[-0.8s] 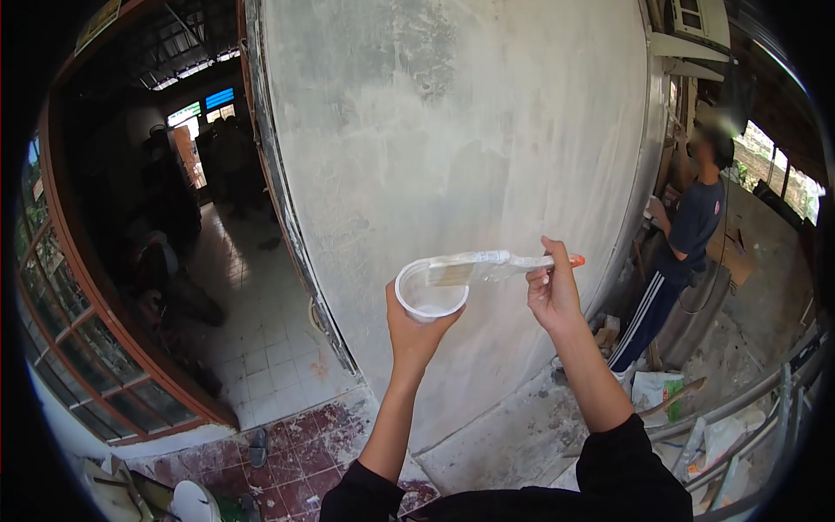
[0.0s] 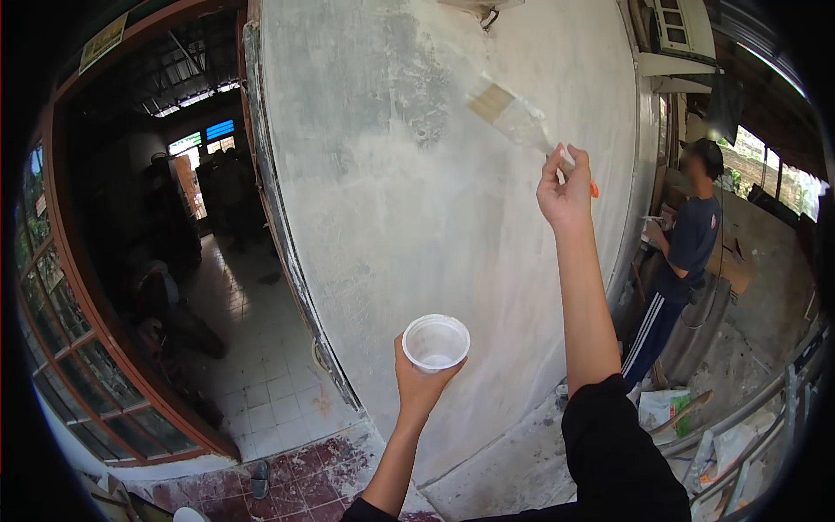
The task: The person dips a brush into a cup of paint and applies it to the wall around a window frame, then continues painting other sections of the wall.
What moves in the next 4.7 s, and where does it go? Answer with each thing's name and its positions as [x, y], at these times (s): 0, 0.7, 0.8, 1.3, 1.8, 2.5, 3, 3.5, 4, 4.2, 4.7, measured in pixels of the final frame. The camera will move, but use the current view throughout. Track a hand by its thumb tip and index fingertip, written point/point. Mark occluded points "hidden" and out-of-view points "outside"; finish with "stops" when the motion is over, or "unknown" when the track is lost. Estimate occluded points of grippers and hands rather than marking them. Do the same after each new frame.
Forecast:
paintbrush with orange-tipped handle: [528, 133] [489, 129] [498, 169] [496, 54] [499, 111] [531, 47] [531, 189] [550, 48] [551, 181] [556, 174] [555, 97]
white plastic paint cup: [436, 345] [377, 421] [371, 426] [354, 439] [359, 436] [385, 431] [398, 432] [391, 435] [404, 431] [412, 430] [399, 433]
left hand: [464, 359]/[422, 331] [406, 435]/[365, 407] [399, 439]/[360, 412] [385, 452]/[342, 426] [388, 449]/[346, 423] [415, 446]/[373, 420] [426, 447]/[386, 420] [421, 450]/[378, 423] [430, 447]/[391, 419] [439, 445]/[402, 418] [428, 446]/[387, 423]
right hand: [570, 145]/[556, 156] [511, 140]/[522, 151] [523, 170]/[533, 181] [510, 31]/[520, 41] [520, 110]/[532, 124] [545, 29]/[549, 37] [555, 176]/[564, 187] [564, 39]/[571, 48] [573, 166]/[580, 176] [567, 148]/[572, 153] [569, 95]/[577, 106]

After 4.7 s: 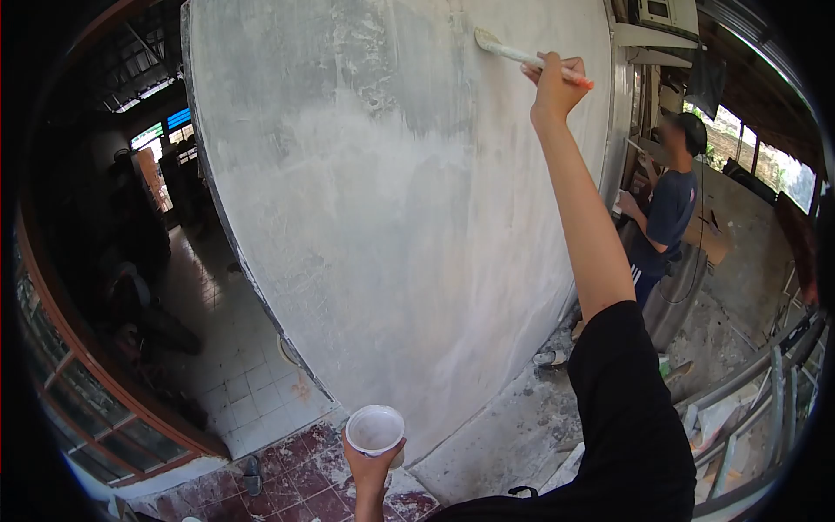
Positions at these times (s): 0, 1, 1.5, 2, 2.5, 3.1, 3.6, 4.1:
paintbrush with orange-tipped handle: [528, 59] [526, 36] [502, 223] [491, 16] [474, 204] outside [465, 134] outside
white plastic paint cup: [374, 431] [370, 436] [384, 431] [356, 448] [364, 444] [355, 454] [369, 454] [320, 474]
left hand: [406, 443]/[362, 420] [401, 446]/[360, 423] [413, 444]/[371, 419] [386, 458]/[344, 435] [394, 457]/[351, 433] [388, 465]/[342, 442] [400, 468]/[356, 444] [355, 483]/[306, 462]
right hand: [545, 57]/[554, 69] [545, 36]/[552, 49] [518, 210]/[525, 219] outside/[525, 11] [499, 192]/[508, 205] outside [471, 100]/[493, 114] outside

